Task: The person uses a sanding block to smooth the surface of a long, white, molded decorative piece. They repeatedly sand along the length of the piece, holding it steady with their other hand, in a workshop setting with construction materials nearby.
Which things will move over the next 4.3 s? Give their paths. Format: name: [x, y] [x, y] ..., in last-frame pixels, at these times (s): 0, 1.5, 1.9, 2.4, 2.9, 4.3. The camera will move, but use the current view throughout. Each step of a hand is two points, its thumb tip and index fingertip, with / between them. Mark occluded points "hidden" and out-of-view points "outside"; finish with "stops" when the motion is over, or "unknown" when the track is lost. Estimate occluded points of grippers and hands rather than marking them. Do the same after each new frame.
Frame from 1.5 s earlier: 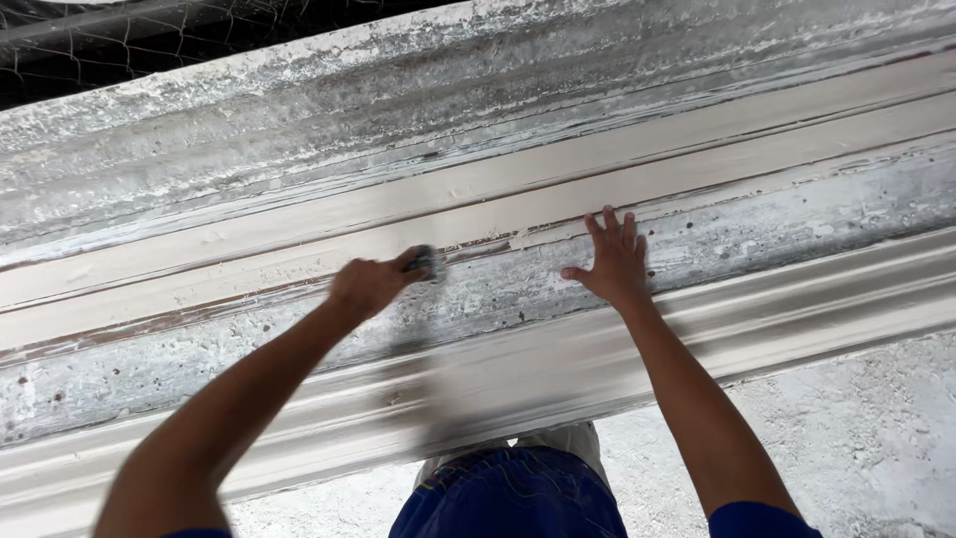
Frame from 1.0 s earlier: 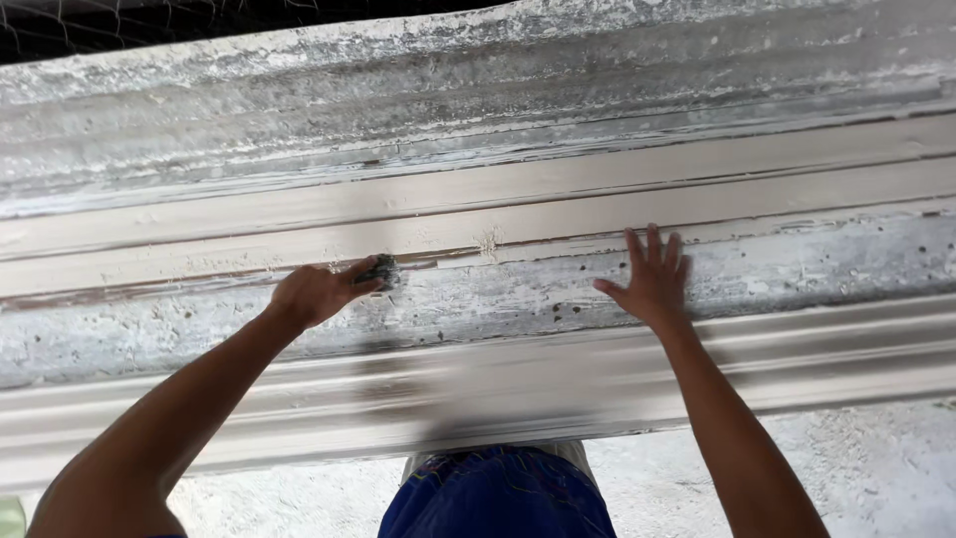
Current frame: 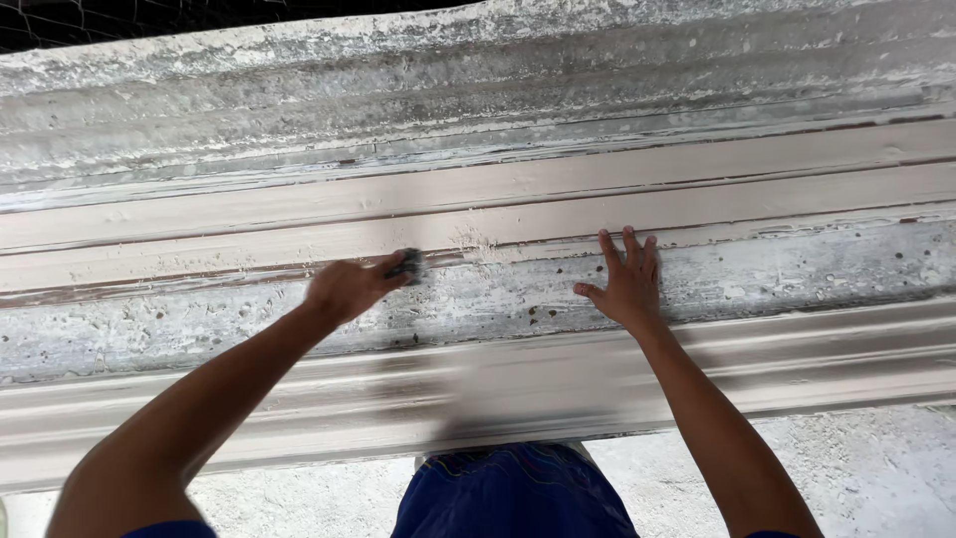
metal scraper with purple and yellow handle: [402, 267] [503, 279] [438, 256] [517, 246] [533, 243] [536, 251]
left hand: [364, 279]/[414, 279] [506, 290]/[511, 274] [409, 275]/[458, 270] [480, 259]/[527, 260] [502, 258]/[541, 258] [505, 266]/[547, 264]
right hand: [573, 290]/[601, 234] [575, 292]/[609, 237] [600, 289]/[652, 241] [615, 282]/[663, 232] [614, 278]/[647, 230] [673, 278]/[712, 224]

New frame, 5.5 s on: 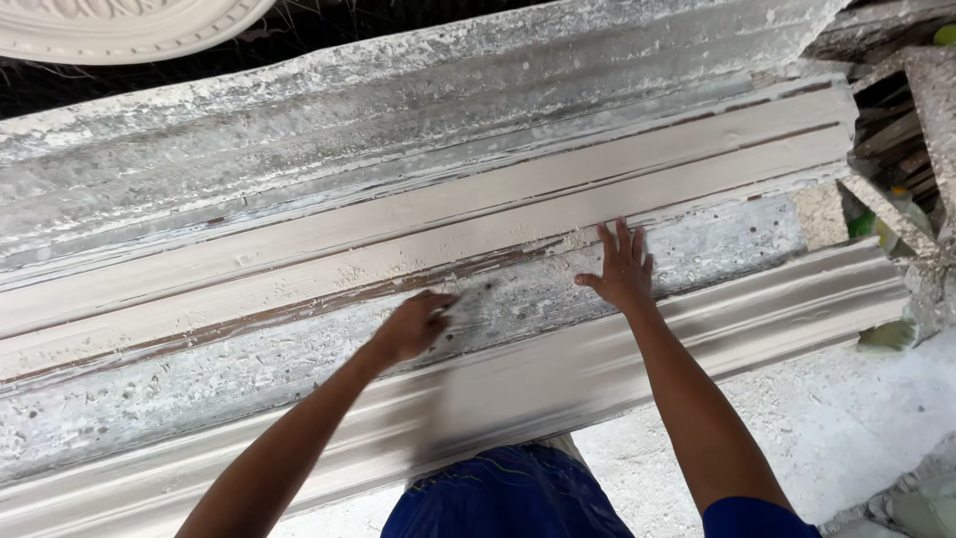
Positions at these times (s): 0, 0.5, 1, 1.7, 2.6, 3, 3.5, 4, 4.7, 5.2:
metal scraper with purple and yellow handle: [441, 311] [571, 273] [491, 271] [601, 231] [590, 240] [557, 248] [573, 244] [588, 241] [588, 232] [590, 233]
left hand: [447, 318]/[456, 296] [579, 281]/[580, 265] [489, 293]/[516, 263] [588, 257]/[616, 249] [566, 258]/[604, 251] [547, 268]/[579, 260] [565, 262]/[596, 256] [575, 257]/[612, 253] [586, 255]/[595, 233] [578, 248]/[605, 246]
right hand: [576, 282]/[601, 226] [576, 284]/[626, 225] [703, 240]/[749, 177] [697, 245]/[740, 189] [697, 246]/[739, 185] [696, 247]/[738, 185] [697, 248]/[741, 185] [695, 247]/[738, 184] [696, 242]/[732, 186] [743, 219]/[752, 187]

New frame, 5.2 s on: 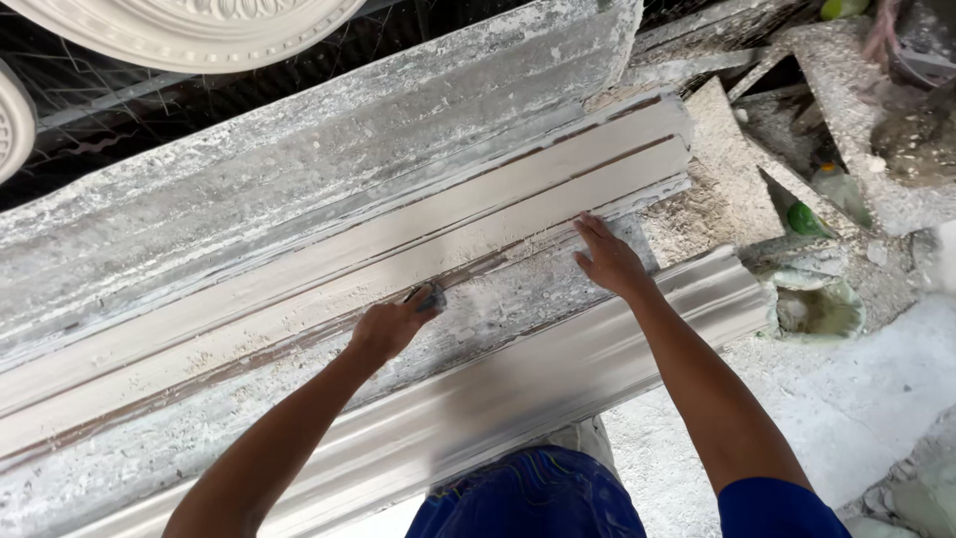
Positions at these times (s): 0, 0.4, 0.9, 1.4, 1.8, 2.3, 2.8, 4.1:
metal scraper with purple and yellow handle: [424, 300] [511, 257] [563, 240] [566, 244] [541, 256] [564, 241] [609, 224] [669, 177]
left hand: [415, 318]/[444, 310] [509, 277]/[522, 261] [555, 257]/[580, 245] [558, 264]/[587, 252] [525, 278]/[559, 261] [549, 261]/[577, 252] [601, 244]/[619, 234] [654, 209]/[654, 203]
right hand: [574, 254]/[576, 222] [634, 200]/[642, 205] [664, 201]/[684, 158] [672, 192]/[705, 131] [672, 192]/[701, 136] [705, 198]/[709, 175] [706, 193]/[701, 180] [718, 178]/[691, 188]

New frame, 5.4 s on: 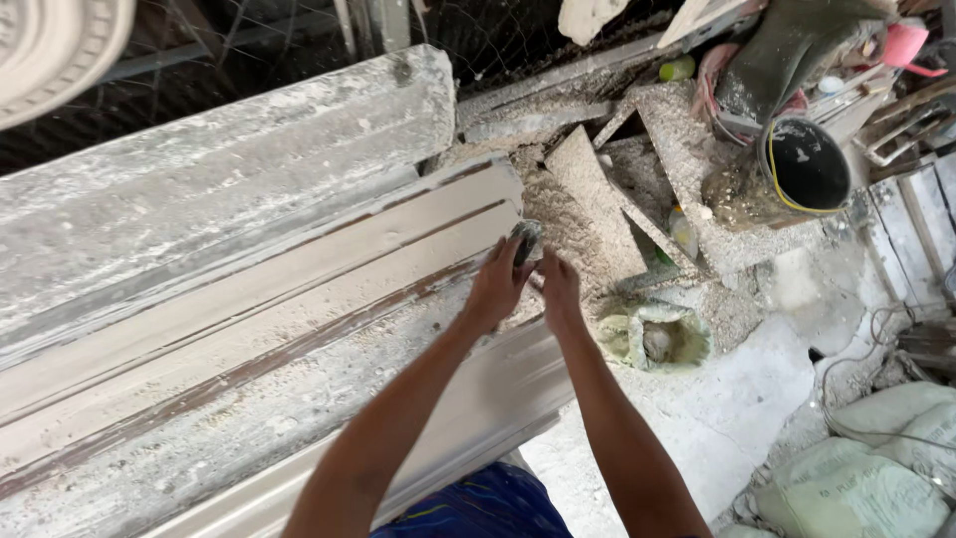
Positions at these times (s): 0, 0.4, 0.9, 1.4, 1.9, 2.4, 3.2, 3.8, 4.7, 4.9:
metal scraper with purple and yellow handle: [523, 248] [501, 307] [560, 279] [560, 269] [557, 253] [566, 250] [551, 239] [543, 214] [542, 220] [528, 192]
left hand: [527, 268]/[516, 242] [491, 292]/[488, 282] [449, 237]/[433, 215] [455, 236]/[440, 212] [455, 236]/[438, 213] [453, 235]/[438, 211] [467, 237]/[466, 204] [536, 228]/[538, 204] [523, 212]/[526, 191] [516, 204]/[521, 192]
right hand: [547, 254]/[535, 260] [499, 318]/[495, 301] [568, 291]/[561, 286] [562, 272]/[552, 276] [564, 261]/[552, 267] [573, 254]/[564, 259] [560, 248]/[555, 252] [549, 221]/[544, 232] [540, 216]/[537, 224] [528, 198]/[530, 210]

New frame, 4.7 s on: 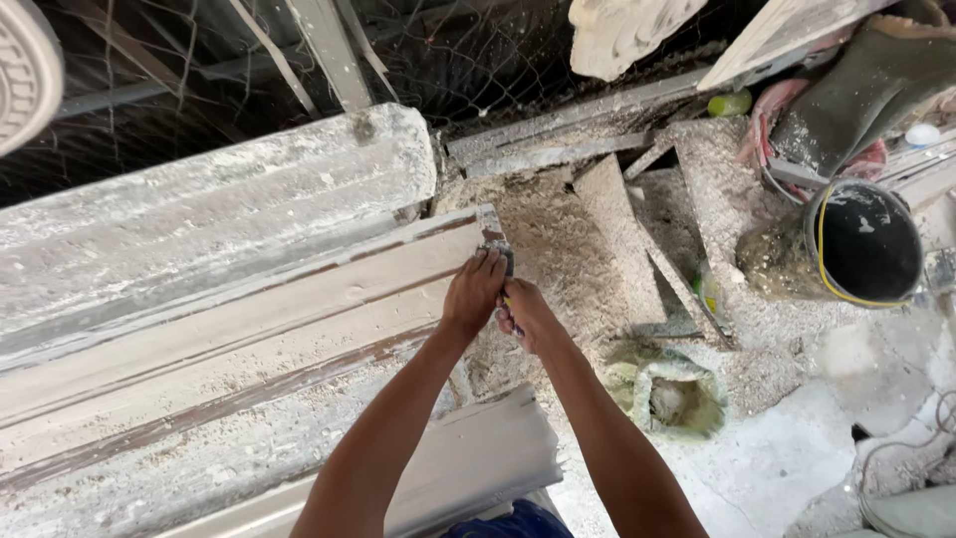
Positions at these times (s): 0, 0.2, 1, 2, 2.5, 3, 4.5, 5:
metal scraper with purple and yellow handle: [505, 279] [493, 247] [512, 277] [496, 322] [487, 292] [544, 317] outside outside
left hand: [490, 264]/[495, 243] [485, 254]/[492, 242] [500, 279]/[507, 265] [469, 325]/[481, 296] [474, 297]/[482, 276] [485, 313]/[499, 290] outside outside
right hand: [505, 274]/[498, 284] [494, 253]/[492, 268] [513, 277]/[510, 294] [503, 323]/[493, 325] [486, 298]/[482, 305] [549, 322]/[540, 328] outside outside

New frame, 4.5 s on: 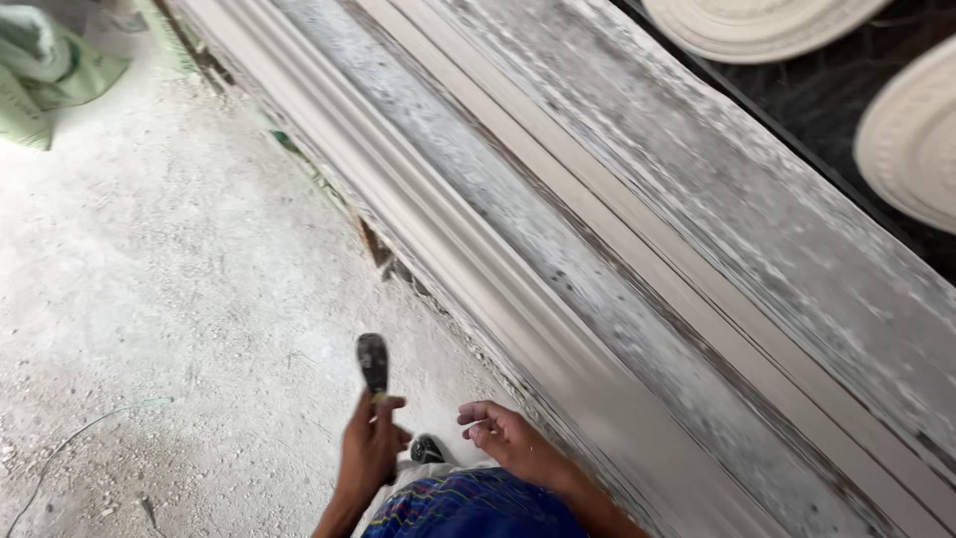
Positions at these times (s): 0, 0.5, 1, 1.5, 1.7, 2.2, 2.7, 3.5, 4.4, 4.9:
metal scraper with purple and yellow handle: [375, 384] [313, 329] [260, 237] [268, 66] [311, 73] [417, 102] [449, 103] [451, 91] outside outside
long brown-edged mold with white plaster molding: [665, 266] [665, 266] [665, 266] [665, 266] [665, 266] [436, 16] [452, 26] [434, 12] outside outside
left hand: [387, 401]/[397, 400] [314, 342]/[328, 347] [262, 237]/[285, 247] [252, 63]/[286, 76] [259, 34]/[287, 44] outside outside outside outside outside
right hand: [474, 435]/[462, 417] [414, 323]/[416, 331] [362, 180]/[361, 186] [253, 107]/[273, 98] [291, 96]/[302, 104] [443, 79]/[442, 84] [460, 85]/[457, 96] [436, 89]/[429, 98] outside outside

